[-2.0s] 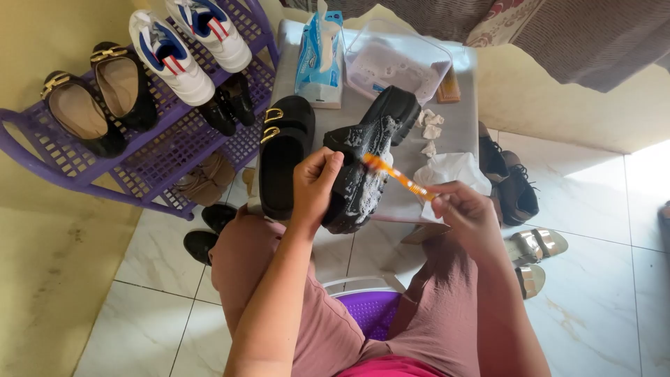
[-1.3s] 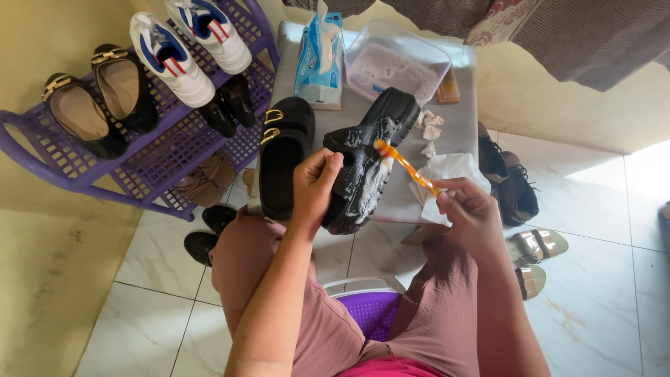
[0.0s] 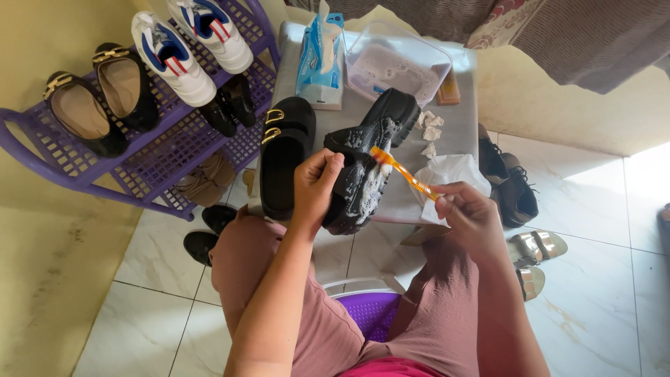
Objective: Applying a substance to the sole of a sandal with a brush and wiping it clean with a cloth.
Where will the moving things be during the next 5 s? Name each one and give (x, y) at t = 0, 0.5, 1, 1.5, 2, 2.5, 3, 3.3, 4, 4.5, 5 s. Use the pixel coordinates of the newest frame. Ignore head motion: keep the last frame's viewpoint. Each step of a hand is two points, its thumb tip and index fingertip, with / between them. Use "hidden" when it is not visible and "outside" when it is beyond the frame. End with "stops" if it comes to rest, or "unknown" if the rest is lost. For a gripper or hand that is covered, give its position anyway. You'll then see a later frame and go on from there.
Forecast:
orange toothbrush: (406, 175) (406, 178) (397, 191) (402, 188) (415, 166) (445, 142) (421, 144) (416, 142) stops
white wipe cloth: (454, 174) (454, 174) (454, 174) (454, 174) (454, 174) (454, 174) (454, 174) (454, 174) (459, 165) (477, 140) (405, 163)
left hand: (341, 154)/(340, 176) (341, 155)/(341, 176) (340, 155)/(340, 174) (341, 154)/(340, 175) (341, 154)/(341, 174) (337, 152)/(338, 172) (334, 152)/(335, 173) (336, 152)/(337, 174) (367, 166)/(358, 182) (379, 180)/(368, 184) (368, 175)/(369, 164)
right hand: (439, 199)/(432, 187) (439, 201)/(433, 189) (431, 208)/(424, 198) (436, 207)/(429, 196) (445, 191)/(442, 181) (468, 181)/(463, 160) (410, 173)/(417, 161) (458, 177)/(479, 154) (482, 177)/(487, 176) (486, 181)/(476, 182) (466, 184)/(455, 179)

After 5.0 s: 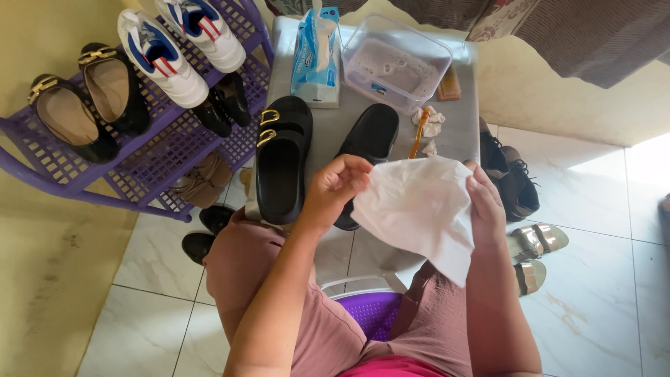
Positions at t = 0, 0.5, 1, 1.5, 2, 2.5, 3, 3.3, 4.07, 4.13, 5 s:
white wipe cloth: (419, 207) (396, 194) (371, 181) (368, 161) (401, 167) (416, 143) (419, 150) (427, 173) (435, 179) (433, 180) (414, 158)
left hand: (368, 178)/(369, 166) (366, 182)/(361, 157) (320, 167)/(325, 160) (323, 165)/(317, 156) (334, 160)/(332, 157) (364, 168)/(345, 131) (346, 173)/(361, 175) (370, 195)/(380, 210) (399, 202)/(400, 197) (399, 201)/(396, 199) (377, 171)/(373, 171)
right hand: (469, 185)/(458, 180) (459, 178)/(444, 194) (433, 179)/(437, 158) (426, 167)/(425, 157) (453, 152)/(452, 168) (423, 187)/(426, 173) (453, 189)/(439, 192) (429, 197)/(414, 183) (410, 211)/(405, 191) (409, 209)/(406, 187) (389, 201)/(395, 171)

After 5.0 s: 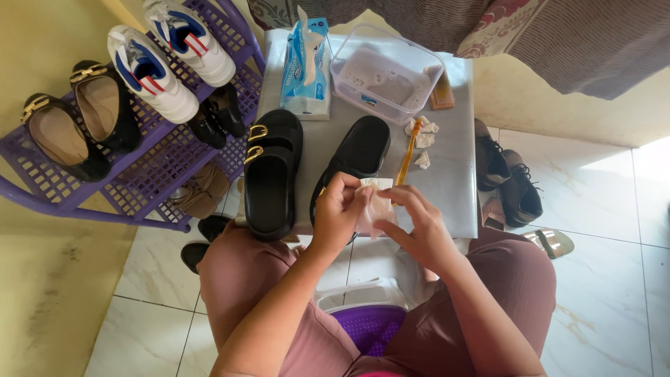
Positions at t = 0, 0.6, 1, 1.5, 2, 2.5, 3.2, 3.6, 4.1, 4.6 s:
white wipe cloth: (375, 205) (407, 177) (366, 173) (387, 171) (384, 156) (374, 197) (376, 193) (402, 155) (365, 182) (390, 186)
left hand: (365, 189)/(361, 189) (351, 164)/(358, 164) (347, 165)/(351, 172) (365, 171)/(358, 174) (363, 170)/(352, 179) (364, 169)/(354, 177) (365, 171)/(354, 177) (347, 162)/(339, 172) (333, 153)/(327, 166) (317, 161)/(313, 183)
right hand: (376, 221)/(381, 191) (413, 175)/(413, 171) (371, 189)/(358, 184) (399, 179)/(384, 174) (390, 170)/(381, 155) (380, 209)/(368, 198) (388, 196)/(371, 188) (415, 163)/(400, 149) (377, 196)/(359, 183) (410, 187)/(393, 177)

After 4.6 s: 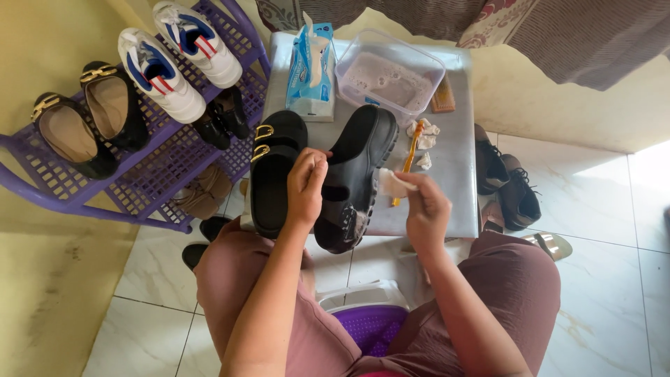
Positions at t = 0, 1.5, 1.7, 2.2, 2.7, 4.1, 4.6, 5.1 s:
white wipe cloth: (394, 183) (380, 190) (381, 188) (376, 187) (373, 183) (380, 205) (382, 204) (360, 241)
left hand: (323, 159)/(319, 180) (348, 159)/(337, 170) (349, 159)/(338, 170) (351, 159)/(340, 170) (350, 159)/(338, 168) stops
right hand: (413, 185)/(396, 174) (394, 188)/(385, 178) (391, 182)/(385, 174) (376, 196)/(378, 184) (383, 185)/(374, 177) (391, 207)/(377, 201) (391, 208)/(377, 199) (375, 246)/(359, 242)

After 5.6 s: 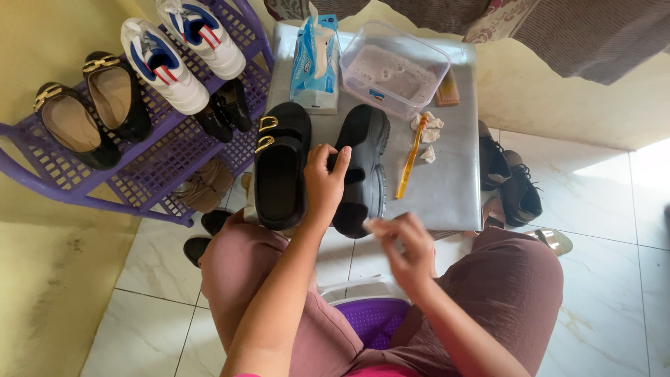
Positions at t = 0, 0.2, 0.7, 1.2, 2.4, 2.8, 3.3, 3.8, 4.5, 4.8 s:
black platform sandal: (360, 172) (361, 172) (358, 172) (360, 172) (359, 172) (361, 172) (358, 169) (379, 178) (389, 196) (382, 190)
orange toothbrush: (411, 157) (411, 157) (411, 157) (411, 157) (411, 157) (411, 157) (411, 157) (425, 152) (430, 146) (438, 153)
white wipe cloth: (371, 224) (399, 189) (384, 223) (394, 182) (394, 167) (453, 160) stops
left hand: (348, 147)/(337, 158) (348, 147)/(337, 160) (344, 147)/(334, 159) (350, 149)/(339, 161) (349, 150)/(339, 163) (352, 156)/(340, 164) (356, 156)/(352, 167) (392, 199)/(369, 195) (402, 237)/(380, 232) (399, 198)/(384, 191)
right hand: (382, 229)/(371, 223) (404, 195)/(403, 186) (387, 223)/(383, 220) (396, 185)/(396, 178) (397, 170)/(398, 165) (456, 166)/(458, 161) (424, 182)/(424, 168) (418, 185)/(421, 183) (427, 187)/(433, 188) (433, 183)/(437, 184)

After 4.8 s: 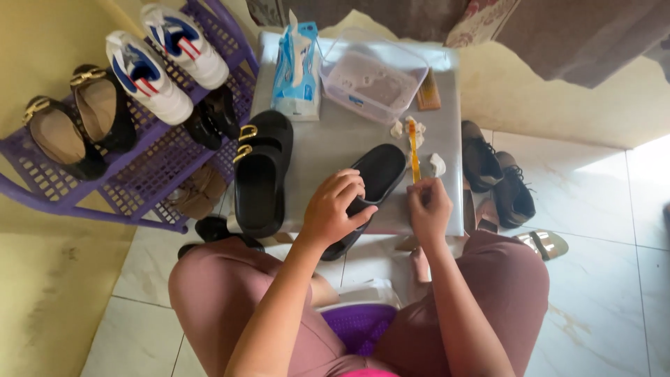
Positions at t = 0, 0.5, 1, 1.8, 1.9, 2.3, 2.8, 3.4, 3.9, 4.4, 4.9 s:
black platform sandal: (358, 197) (358, 190) (360, 186) (358, 182) (358, 184) (358, 184) (356, 184) (358, 184) (358, 185) (359, 185) (358, 191)
orange toothbrush: (415, 159) (422, 155) (424, 154) (434, 127) (417, 109) (388, 94) (378, 105) (398, 108) (414, 91) (418, 97) (417, 113)
left hand: (376, 205)/(361, 198) (352, 173)/(350, 159) (340, 191)/(333, 179) (359, 206)/(333, 174) (359, 205)/(334, 171) (359, 205)/(336, 170) (358, 205)/(336, 170) (359, 204)/(337, 169) (358, 205)/(336, 170) (354, 203)/(336, 172) (335, 200)/(328, 176)
right hand: (414, 188)/(418, 189) (419, 188)/(423, 188) (433, 186)/(435, 178) (446, 164)/(451, 150) (434, 144)/(436, 130) (399, 98)/(396, 94) (397, 106)/(392, 105) (420, 129)/(417, 118) (437, 128)/(429, 119) (449, 127)/(437, 117) (443, 133)/(434, 125)

